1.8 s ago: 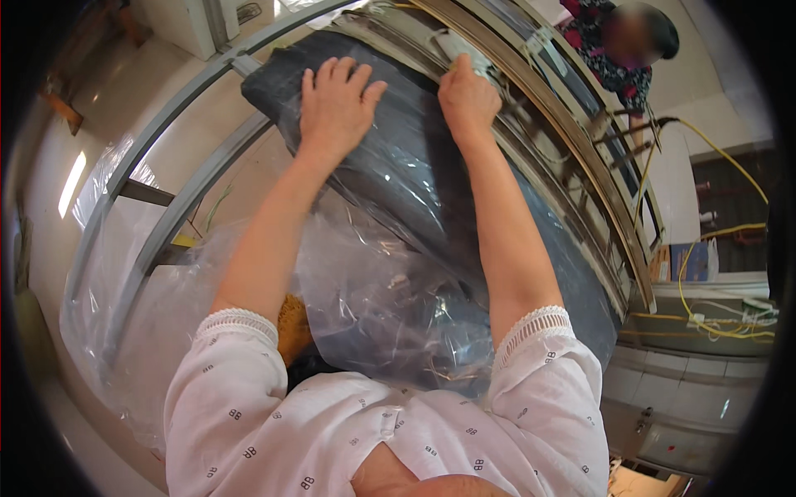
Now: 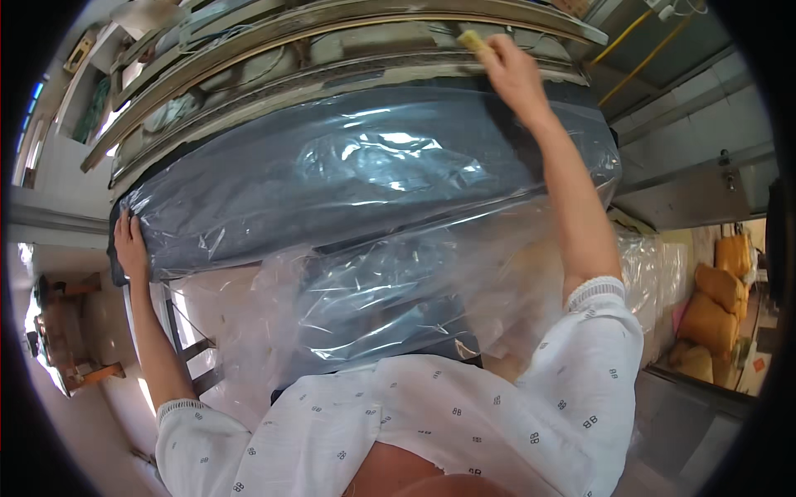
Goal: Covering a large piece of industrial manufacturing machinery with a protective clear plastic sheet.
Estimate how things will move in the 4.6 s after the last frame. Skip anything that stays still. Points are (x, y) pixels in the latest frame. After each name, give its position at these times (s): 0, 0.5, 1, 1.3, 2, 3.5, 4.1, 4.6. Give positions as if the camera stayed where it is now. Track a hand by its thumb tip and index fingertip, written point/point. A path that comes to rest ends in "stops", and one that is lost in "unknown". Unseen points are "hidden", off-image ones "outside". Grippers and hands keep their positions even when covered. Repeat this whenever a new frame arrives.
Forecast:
large clear plastic sheet: (373, 217) (373, 217) (373, 217) (373, 217) (293, 319) (255, 340) (316, 278) (300, 285)
small yellow sponge: (474, 43) (485, 66) hidden hidden hidden hidden hidden hidden
left hand: (132, 222)/(126, 210) (137, 216)/(128, 207) (151, 190)/(135, 191) (143, 285)/(135, 282) (195, 436)/(194, 432) (243, 496)/(242, 495) (155, 348)/(145, 333) outside
right hand: (485, 48)/(490, 46) (484, 86)/(485, 77) (574, 95)/(582, 83) (533, 97)/(541, 79) (475, 20)/(483, 16) (158, 222)/(161, 238) outside (215, 418)/(199, 395)

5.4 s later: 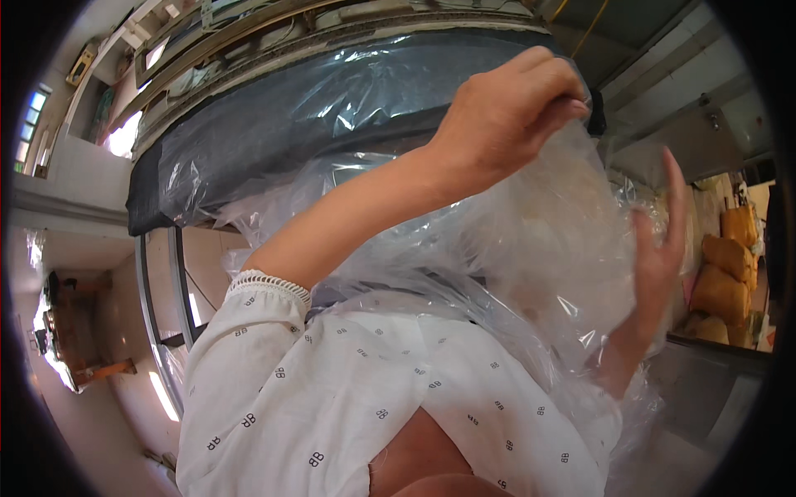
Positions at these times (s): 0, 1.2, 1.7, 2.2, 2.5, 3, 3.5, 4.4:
large clear plastic sheet: (498, 242) (419, 186) (324, 184) (320, 198) (320, 197) (311, 189) (320, 200) (318, 202)
left hand: (567, 103)/(559, 94) (276, 205)/(274, 193) (121, 127)/(107, 124) (180, 170)/(162, 166) (178, 166)/(167, 162) (170, 152)/(168, 153) (183, 168)/(176, 167) (173, 155)/(171, 156)
right hand: (649, 201)/(667, 157) (679, 74)/(676, 67) (563, 80)/(566, 86) (575, 102)/(580, 110) (586, 109)/(591, 117) (589, 111)/(590, 119) (595, 128)/(594, 128) (602, 147)/(601, 150)

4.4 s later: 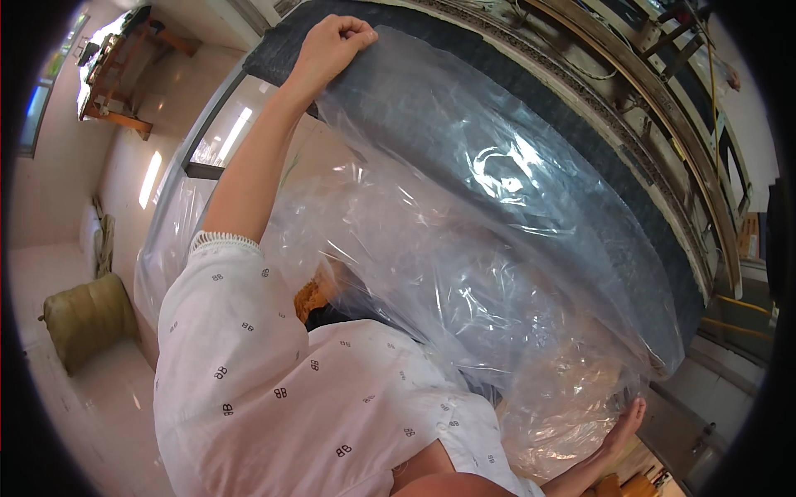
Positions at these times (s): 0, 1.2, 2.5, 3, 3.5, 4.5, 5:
large clear plastic sheet: (466, 248) (545, 284) (569, 239) (549, 231) (559, 223) (584, 276) (569, 352)
left hand: (374, 38)/(367, 34) outside outside outside outside outside (646, 264)/(639, 264)
right hand: (640, 401)/(637, 399) (676, 337)/(677, 336) (751, 303)/(746, 299) (705, 272)/(704, 272) (708, 269)/(706, 282) (697, 345)/(690, 352) (632, 369)/(631, 362)

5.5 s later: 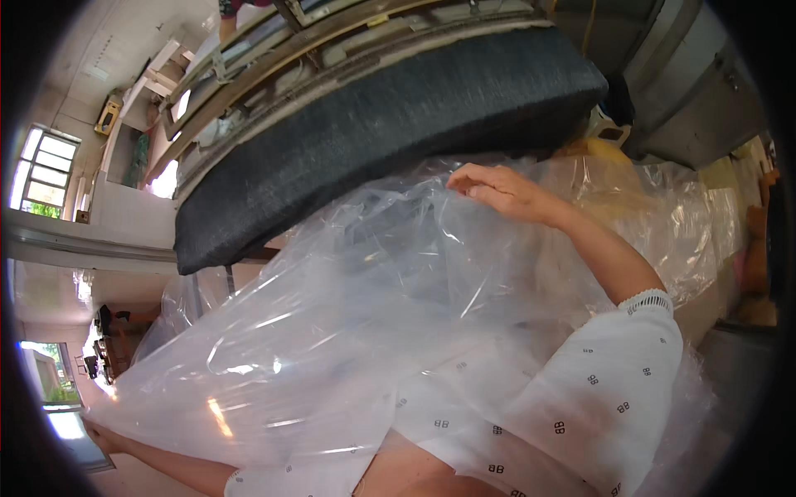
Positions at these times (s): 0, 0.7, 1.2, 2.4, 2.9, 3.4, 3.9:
large clear plastic sheet: (348, 298) (424, 245) (392, 241) (389, 198) (337, 233) (339, 233) (381, 218)
left hand: (83, 414)/(85, 412) (183, 209)/(182, 215) (181, 217)/(182, 222) (185, 228)/(188, 233) (183, 204)/(187, 202) (191, 193)/(191, 196) (190, 191)/(189, 193)
right hand: (477, 184)/(468, 189) (550, 153)/(545, 143) (526, 224)/(538, 215) (571, 39)/(568, 46) (311, 122)/(313, 112) (267, 220)/(270, 220) (565, 277)/(564, 273)

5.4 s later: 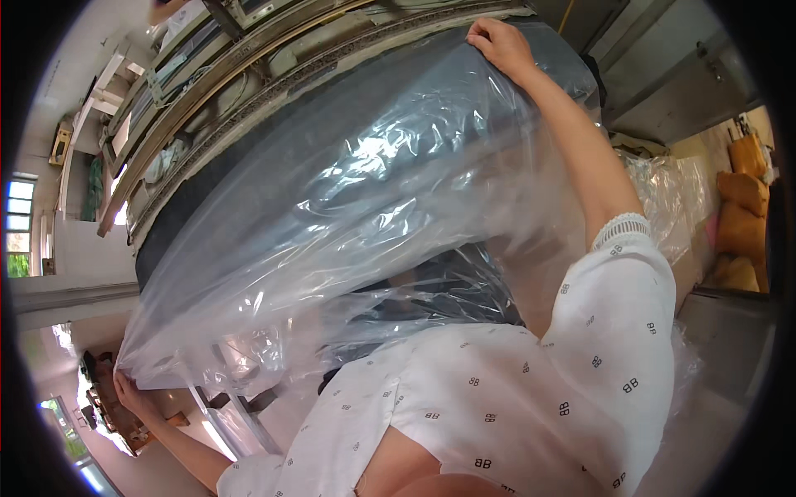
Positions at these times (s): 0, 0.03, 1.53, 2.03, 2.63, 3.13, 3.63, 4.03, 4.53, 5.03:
large clear plastic sheet: (361, 205) (364, 206) (360, 159) (357, 151) (350, 173) (375, 232) (310, 307) (342, 303) (458, 224) (418, 199)
left hand: (117, 371)/(116, 364) (119, 376)/(118, 368) (126, 235)/(126, 236) (117, 256)/(122, 252) (91, 298)/(92, 299) (391, 88)/(370, 68) (115, 410)/(116, 408) (107, 309)/(106, 311) (157, 227)/(156, 234) (142, 297)/(146, 302)
right hand: (471, 34)/(473, 31) (471, 35)/(473, 32) outside/(521, 1) outside/(534, 1) (510, 34)/(514, 42) (502, 101)/(495, 88) (449, 168)/(434, 160) (593, 232)/(599, 214) (732, 94)/(731, 91) (526, 45)/(522, 31)

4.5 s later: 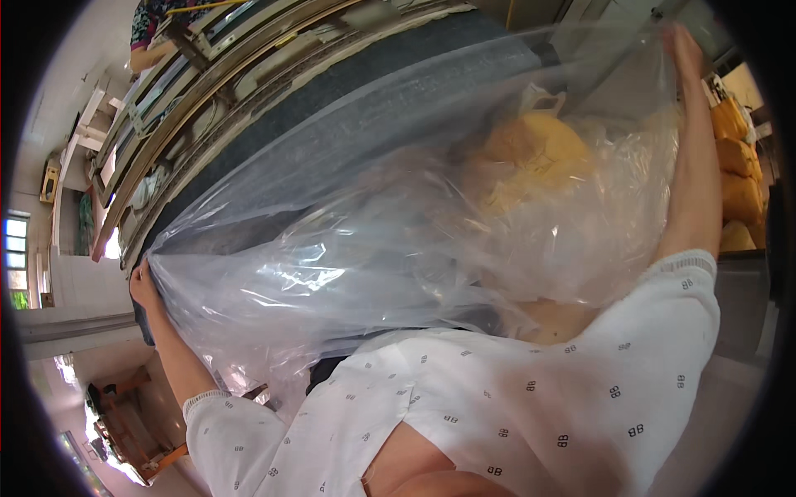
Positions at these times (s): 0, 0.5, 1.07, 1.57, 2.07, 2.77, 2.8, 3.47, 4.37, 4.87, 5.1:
large clear plastic sheet: (404, 211) (382, 199) (318, 249) (302, 280) (350, 254) (341, 223) (337, 217) (335, 209) (336, 229) (315, 199) (312, 195)
left hand: (148, 249)/(148, 256) (139, 316)/(143, 322) (147, 244)/(148, 248) (141, 240)/(138, 243) (153, 258)/(152, 259) (152, 273)/(151, 273) (153, 274)/(151, 274) (145, 293)/(146, 291) (149, 383)/(149, 377) (132, 262)/(134, 259) (129, 247)/(130, 243)
right hand: (690, 48)/(689, 46) (471, 39)/(467, 27) (381, 25)/(374, 7) (476, 221)/(474, 222) (484, 180)/(484, 179) (526, 96)/(519, 102) (515, 103)/(514, 117) (423, 91)/(423, 69) (408, 41)/(411, 42) (428, 9)/(431, 8) (421, 9)/(426, 7)

